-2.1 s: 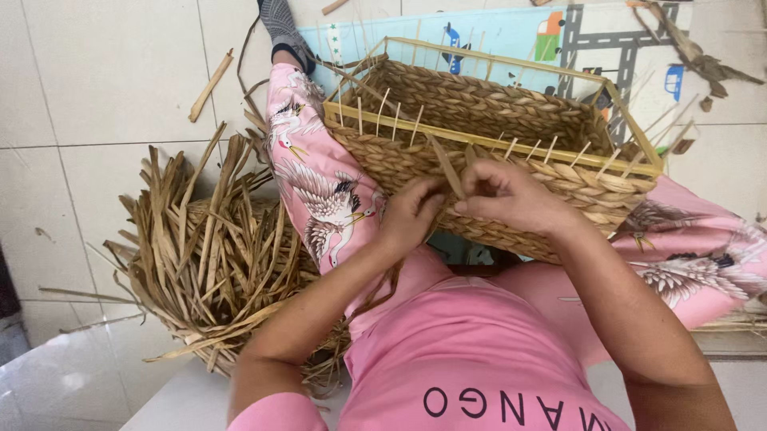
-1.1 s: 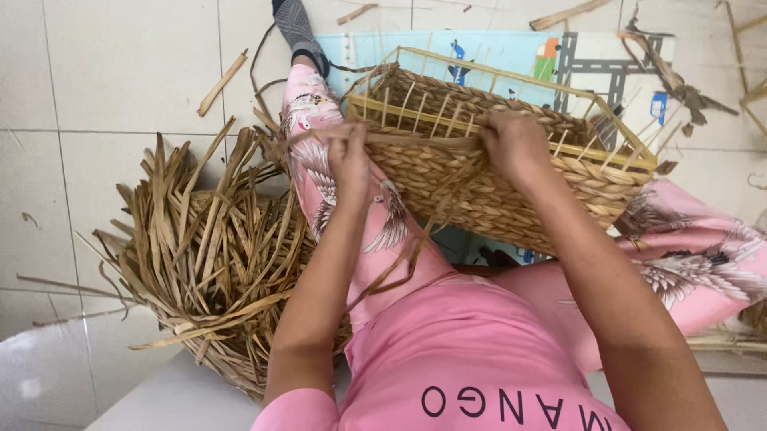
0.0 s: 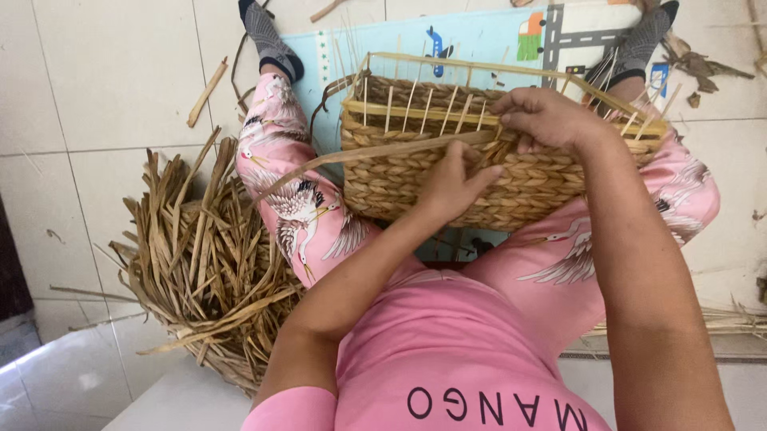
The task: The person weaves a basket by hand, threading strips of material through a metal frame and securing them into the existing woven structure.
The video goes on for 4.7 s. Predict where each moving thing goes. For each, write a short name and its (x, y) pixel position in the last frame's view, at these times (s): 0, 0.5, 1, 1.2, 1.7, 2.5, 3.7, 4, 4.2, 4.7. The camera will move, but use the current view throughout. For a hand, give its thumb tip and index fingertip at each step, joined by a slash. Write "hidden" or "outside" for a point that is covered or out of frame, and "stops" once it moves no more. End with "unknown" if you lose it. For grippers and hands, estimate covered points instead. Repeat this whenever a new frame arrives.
long dried fiber strip: (366, 153) (369, 153) (362, 156) (360, 160) (352, 168) (343, 213) (436, 179) (355, 137) (350, 135) (347, 103)
thin dried fiber strip: (494, 156) (498, 190) (489, 126) (483, 123) (468, 115) (468, 107) (430, 139) hidden hidden hidden
left hand: (496, 170)/(473, 158) (499, 169)/(485, 163) (458, 139)/(459, 135) (467, 131)/(461, 131) (459, 147)/(465, 119) (471, 139)/(468, 133) (405, 168)/(390, 127) (442, 128)/(443, 117) (430, 130)/(433, 113) (464, 116)/(469, 112)
right hand: (504, 122)/(494, 115) (499, 120)/(491, 114) (507, 120)/(503, 104) (482, 133)/(482, 120) (488, 127)/(489, 115) (489, 130)/(496, 122) (488, 120)/(486, 116) (487, 122)/(486, 121) (487, 114)/(500, 109) (479, 135)/(482, 125)

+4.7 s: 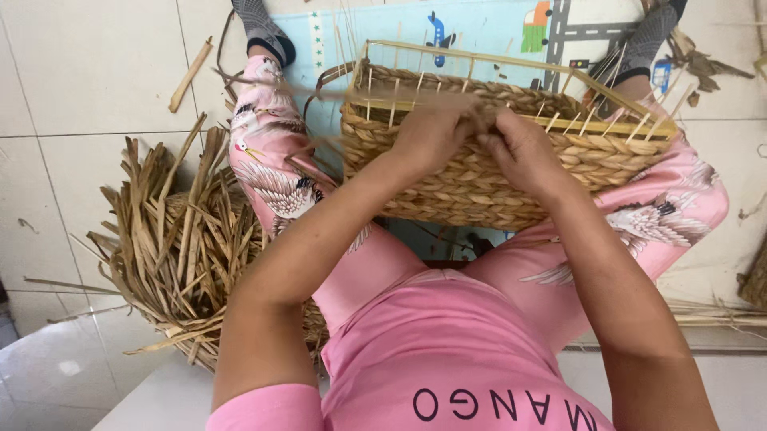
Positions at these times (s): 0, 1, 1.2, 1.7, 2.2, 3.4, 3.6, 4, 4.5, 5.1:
woven rectangular basket with frame: (501, 139) (506, 140) (506, 139) (506, 140) (501, 136) (496, 136) (493, 137) (495, 139) (501, 145) (473, 139)
long dried fiber strip: (354, 98) (335, 45) (333, 42) (330, 33) (459, 160) (446, 153) (442, 156) (445, 157) (438, 164) (405, 161)
thin dried fiber strip: hidden hidden (335, 120) (406, 107) (399, 65) (388, 123) (385, 125) (391, 135) (412, 144) (394, 139)
left hand: (474, 120)/(479, 115) (451, 139)/(451, 136) (433, 127)/(440, 116) (369, 95)/(377, 86) (432, 198)/(435, 180) (424, 160)/(423, 153) (408, 166)/(407, 156) (420, 198)/(414, 188) (279, 169)/(262, 139) (296, 224)/(298, 221)
right hand: (486, 139)/(490, 129) (481, 118)/(477, 116) (482, 121)/(483, 115) (457, 128)/(461, 125) (461, 122)/(465, 119) (456, 121)/(453, 119) (455, 123)/(453, 119) (456, 124)/(455, 120) (459, 120)/(455, 115) (482, 113)/(478, 112)

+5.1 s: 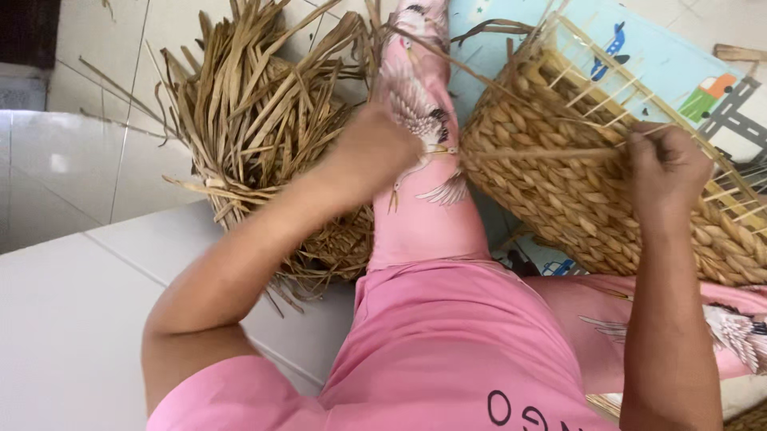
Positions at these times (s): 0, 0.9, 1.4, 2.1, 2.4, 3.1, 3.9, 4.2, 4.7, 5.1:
woven rectangular basket with frame: (611, 162) (615, 157) (616, 159) (610, 156) (610, 156) (641, 168) (642, 171) stops
long dried fiber strip: (515, 153) (506, 144) (501, 145) (488, 167) (488, 167) (452, 119) (460, 99) (460, 88) (446, 81) (513, 162)
wide dried fiber strip: hidden hidden (259, 35) (533, 74) (557, 127) (422, 109) (433, 113) (422, 112) (580, 66) (476, 65)
left hand: (409, 159)/(408, 157) (320, 125)/(314, 121) (266, 35)/(271, 30) (320, 51)/(328, 37) (484, 108)/(475, 29) (581, 141)/(575, 136) (575, 137)/(582, 126) (557, 122)/(568, 114) (585, 137)/(583, 128) (557, 113)/(567, 105)
right hand: (636, 140)/(632, 137) (655, 151)/(661, 143) (648, 153)/(651, 150) (607, 128)/(628, 113) (621, 131)/(638, 129) (596, 163)/(598, 161) (618, 132)/(619, 135) (601, 132)/(607, 130) (594, 145)/(604, 137) (588, 139)/(590, 132)

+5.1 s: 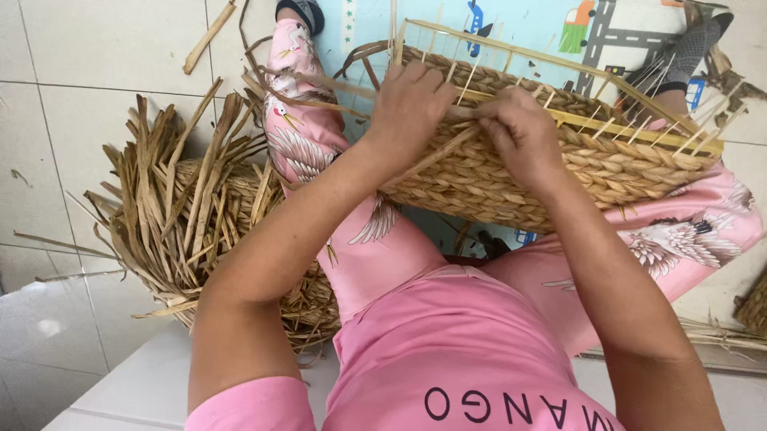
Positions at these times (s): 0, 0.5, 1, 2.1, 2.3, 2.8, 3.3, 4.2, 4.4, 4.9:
long dried fiber strip: (431, 158) (347, 159) (333, 111) (376, 97) (432, 164) hidden hidden hidden hidden hidden
wide dried fiber strip: (354, 90) (359, 89) (329, 89) (335, 110) (335, 109) (398, 107) (451, 106) (359, 46) (390, 49) (340, 64)
left hand: (444, 105)/(449, 95) (447, 133)/(447, 126) (434, 111)/(437, 102) (464, 122)/(458, 119) (440, 104)/(443, 88) (442, 150)/(438, 128) (436, 101)/(440, 84) (425, 143)/(432, 128) (429, 104)/(436, 87) (445, 116)/(443, 101)
right hand: (483, 117)/(481, 111) (491, 99)/(486, 95) (457, 111)/(461, 103) (469, 100)/(471, 97) (471, 112)/(468, 108) (475, 93)/(470, 90) (472, 94)/(466, 93) (453, 108)/(459, 105) (457, 109)/(463, 102) (447, 110)/(451, 102)

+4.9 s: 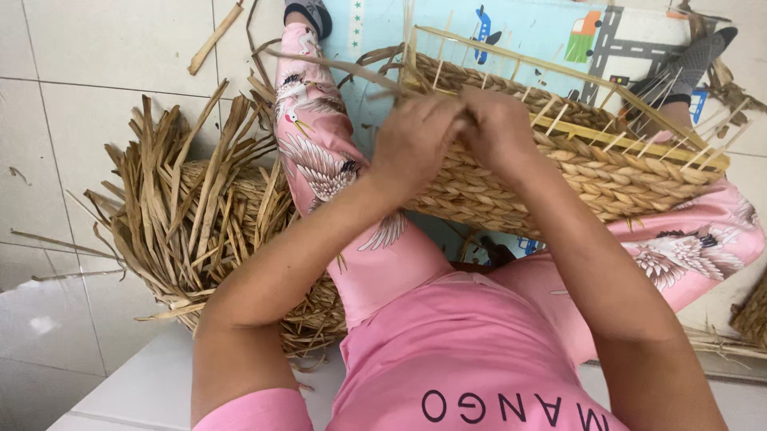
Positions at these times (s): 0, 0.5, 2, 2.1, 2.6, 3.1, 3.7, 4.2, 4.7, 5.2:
wide dried fiber strip: (354, 69) (331, 96) (380, 101) (385, 91) (382, 103) (433, 145) (418, 127) (404, 112) (379, 49) (376, 47)
left hand: (458, 125)/(456, 109) (434, 140)/(431, 125) (423, 152)/(425, 138) (431, 151)/(430, 139) (442, 126)/(438, 117) (417, 134)/(406, 118) (421, 113)/(420, 99) (376, 102)/(385, 91) (409, 137)/(413, 131) (432, 111)/(430, 97)
right hand: (458, 118)/(462, 110) (467, 103)/(464, 102) (458, 108)/(465, 108) (458, 104)/(464, 107) (447, 112)/(450, 106) (462, 97)/(457, 96) (456, 101)/(455, 101) (431, 119)/(431, 107) (435, 108)/(445, 105) (440, 111)/(443, 89)

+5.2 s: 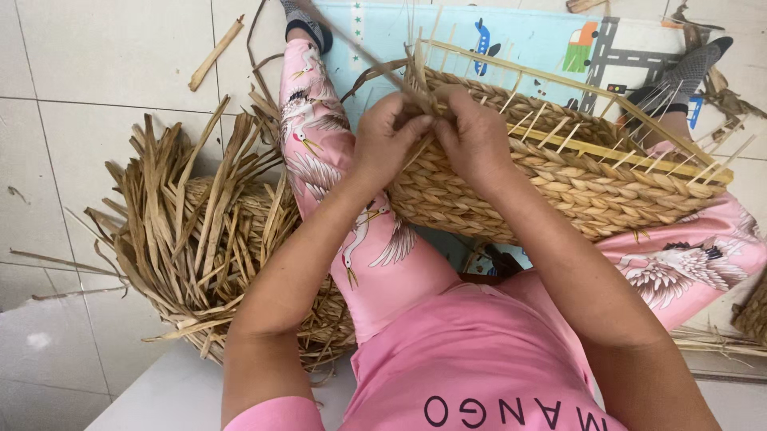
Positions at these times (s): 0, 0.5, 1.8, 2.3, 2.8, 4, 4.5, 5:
woven rectangular basket with frame: (549, 144) (550, 150) (549, 152) (548, 156) (545, 154) (541, 158) (533, 152) (541, 151)
wide dried fiber strip: (372, 60) (396, 59) (473, 183) (528, 182) (465, 200) (363, 94) (307, 97) (337, 75)
left hand: (427, 121)/(425, 108) (425, 135)/(422, 123) (420, 116)/(420, 94) (416, 120)/(418, 113) (410, 120)/(411, 105) (322, 89)/(322, 70) (257, 79)/(284, 85) (402, 144)/(406, 135)
right hand: (435, 121)/(438, 100) (436, 151)/(424, 110) (428, 141)/(431, 129) (440, 135)/(439, 130) (437, 130)/(437, 125) (453, 142)/(451, 111) (435, 114)/(422, 82) (437, 103)/(422, 86)

